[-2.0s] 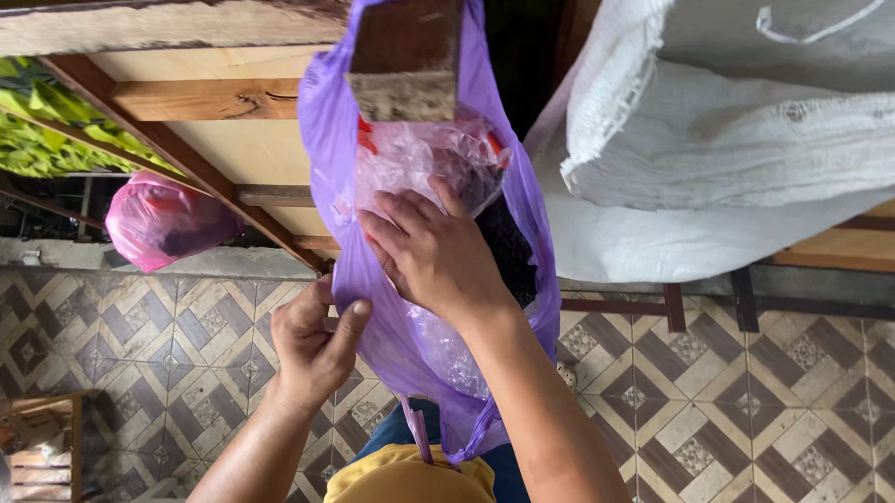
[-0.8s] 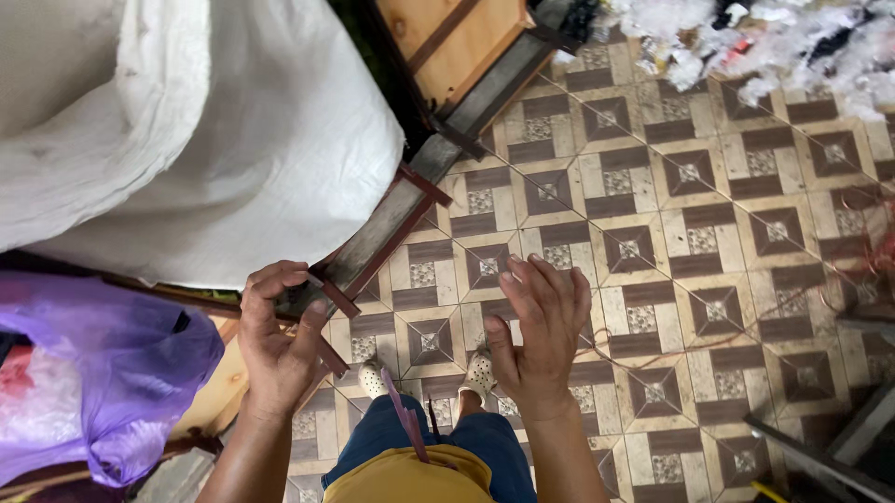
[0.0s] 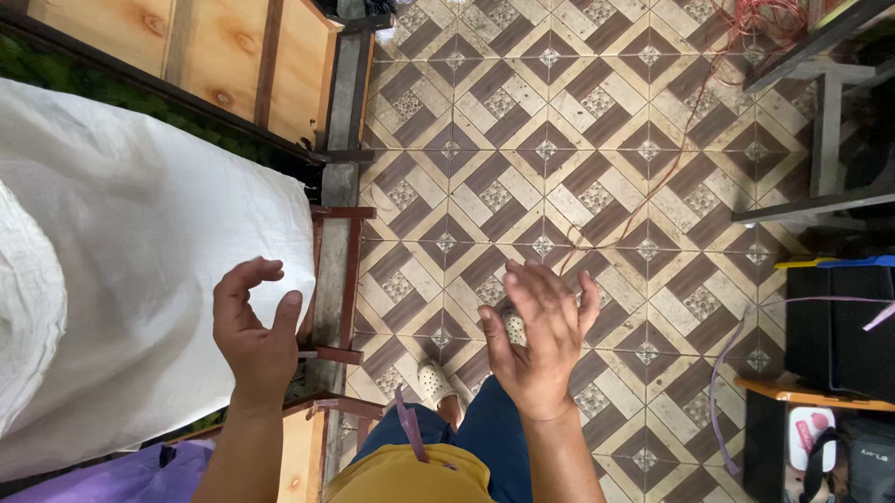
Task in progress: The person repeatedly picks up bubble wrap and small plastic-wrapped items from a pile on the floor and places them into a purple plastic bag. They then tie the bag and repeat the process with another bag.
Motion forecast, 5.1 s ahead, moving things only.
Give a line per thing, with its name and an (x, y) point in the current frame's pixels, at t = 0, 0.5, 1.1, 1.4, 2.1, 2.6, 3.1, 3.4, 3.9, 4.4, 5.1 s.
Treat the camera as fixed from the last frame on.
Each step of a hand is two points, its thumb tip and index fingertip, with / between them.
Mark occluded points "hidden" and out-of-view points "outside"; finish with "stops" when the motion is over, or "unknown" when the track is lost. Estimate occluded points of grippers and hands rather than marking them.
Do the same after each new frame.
left hand: (298, 292)/(268, 268) (324, 227)/(314, 215) (402, 93)/(388, 71) (420, 33)/(415, 23) outside outside outside outside outside outside outside
right hand: (478, 305)/(504, 272) (531, 230)/(573, 194) (616, 41)/(636, 5) outside outside outside outside outside outside outside outside

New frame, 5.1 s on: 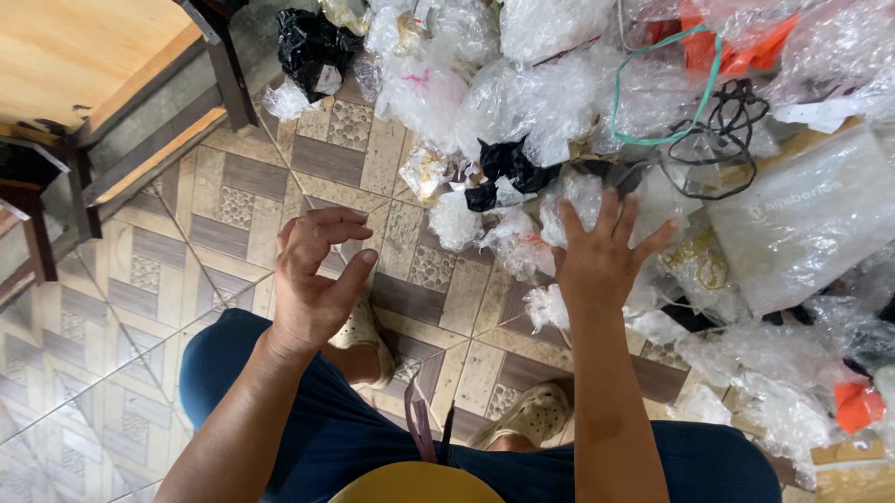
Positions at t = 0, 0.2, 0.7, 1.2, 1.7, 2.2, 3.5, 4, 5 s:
crumpled clear plastic with white label: (573, 204) (572, 215) (479, 316) (376, 259) (392, 244) (499, 284) hidden hidden hidden
wad of clear bubble wrap: (519, 246) (519, 246) (519, 246) (536, 268) (563, 276) (575, 282) hidden hidden hidden
left hand: (370, 255)/(365, 235) (421, 255)/(417, 238) (512, 390)/(483, 260) (394, 260)/(380, 229) (413, 257)/(399, 211) (507, 314)/(520, 257) unknown
right hand: (557, 254)/(566, 207) (573, 242)/(576, 228) (483, 308)/(507, 266) (553, 299)/(531, 266) (572, 287)/(587, 275) (526, 329)/(566, 232) unknown

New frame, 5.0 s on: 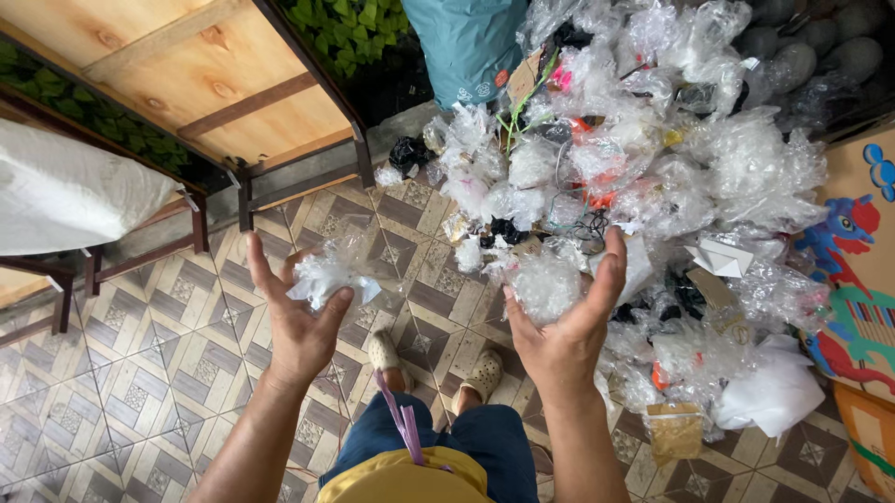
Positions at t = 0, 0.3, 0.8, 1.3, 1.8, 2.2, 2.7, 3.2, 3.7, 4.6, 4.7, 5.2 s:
crumpled clear plastic with white label: (333, 272) (297, 298) (152, 346) (40, 399) (12, 452) outside outside outside outside outside outside outside
wad of clear bubble wrap: (545, 285) (515, 305) (343, 348) (173, 389) (160, 382) (122, 387) outside outside outside outside outside outside
left hand: (349, 289)/(279, 237) (316, 314)/(233, 260) (186, 355)/(21, 332) (82, 408)/outside (49, 451)/outside (20, 461)/outside outside outside outside outside outside outside
right hand: (510, 286)/(609, 259) (484, 305)/(547, 263) (348, 337)/(364, 327) (216, 373)/(204, 352) (226, 361)/(150, 359) (190, 372)/(105, 352) (38, 393)/outside outside outside outside outside outside

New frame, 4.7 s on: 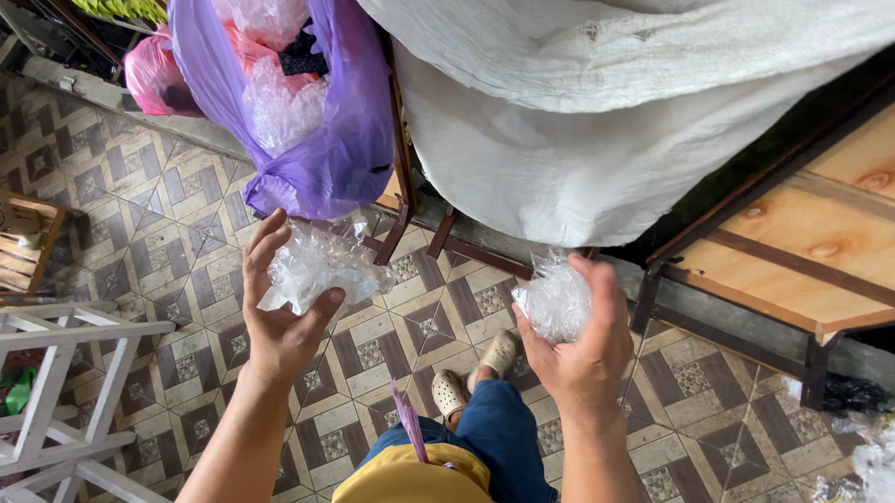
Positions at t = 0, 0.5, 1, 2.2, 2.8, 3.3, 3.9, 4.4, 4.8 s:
purple plastic bag: (287, 105) (287, 105) (287, 105) (273, 143) (264, 132) (251, 120) (170, 45) stops
crumpled clear plastic with white label: (319, 268) (269, 222) (214, 19) (216, 17) hidden hidden hidden hidden hidden
wad of clear bubble wrap: (555, 299) (456, 208) hidden (242, 66) hidden hidden outside outside hidden
left hand: (343, 292)/(289, 229) (232, 240)/(215, 166) (242, 61)/outside (166, 55)/(128, 27) (143, 91)/(114, 85) (143, 88)/(116, 83) (141, 92)/(100, 57) (287, 215)/(279, 178) (413, 316)/(428, 289)
right hand: (522, 300)/(603, 260) (448, 229)/(465, 153) (344, 187)/(288, 124) (258, 131)/(291, 50) (151, 33)/outside (211, 38)/(207, 6) (197, 101)/(173, 60) (387, 294)/(418, 273) (495, 498)/outside

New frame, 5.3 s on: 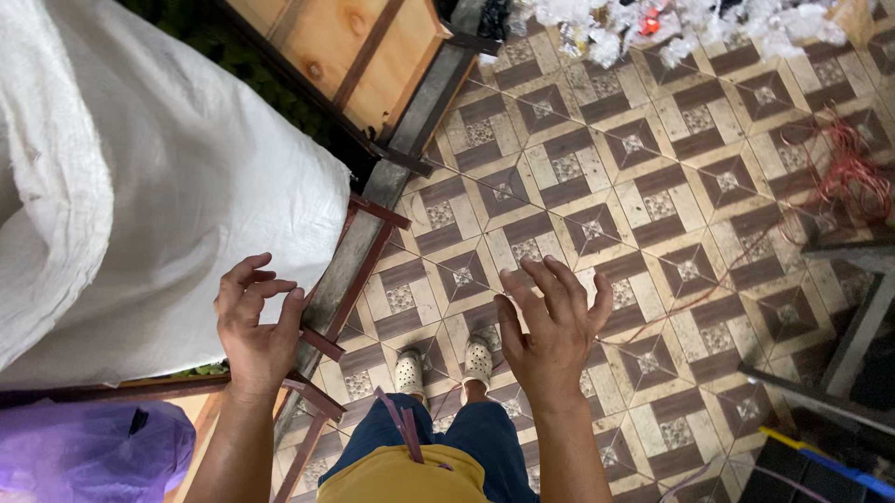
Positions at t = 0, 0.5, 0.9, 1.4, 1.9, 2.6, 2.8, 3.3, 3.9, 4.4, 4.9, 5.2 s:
left hand: (303, 292)/(292, 280) (361, 216)/(353, 188) (436, 172)/(433, 151) (534, 106)/(529, 85) (608, 27)/(605, 13) outside outside outside outside outside outside outside
right hand: (501, 297)/(506, 274) (543, 280)/(561, 260) (621, 227)/(645, 207) (748, 138)/(781, 109) (813, 42)/(826, 27) outside outside outside outside outside outside outside

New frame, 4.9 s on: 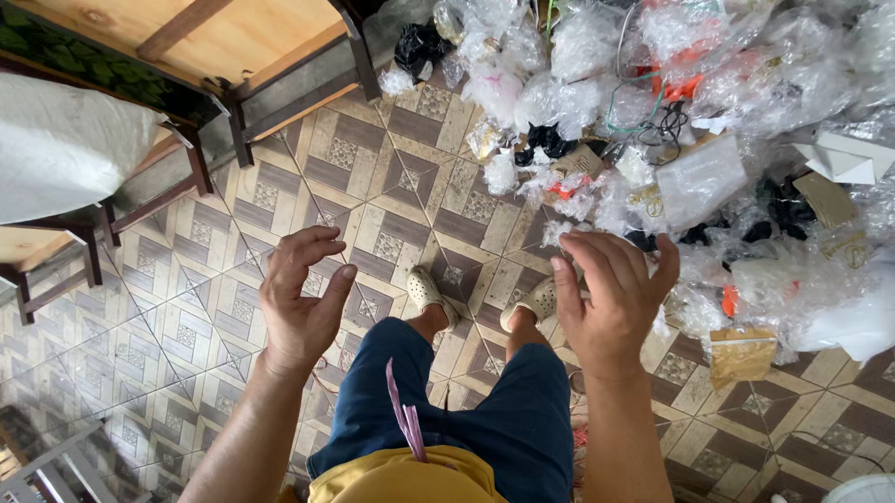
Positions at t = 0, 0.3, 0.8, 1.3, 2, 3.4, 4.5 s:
small ball of clear bubble wrap: (501, 172) (501, 172) (501, 172) (501, 172) (455, 204) (449, 267) (286, 345)
crumpled black plastic wrapper: (547, 141) (547, 141) (547, 141) (547, 141) (547, 141) (483, 250) (409, 341)
left hand: (349, 265)/(340, 252) (390, 236)/(384, 229) (422, 217)/(420, 207) (435, 212)/(431, 201) (464, 209)/(457, 191) (452, 278)/(447, 237) (293, 361)/(220, 332)
right hand: (556, 251)/(563, 242) (518, 232)/(522, 221) (499, 225)/(497, 208) (500, 225)/(498, 209) (504, 205)/(501, 188) (481, 261)/(492, 227) (397, 352)/(440, 335)

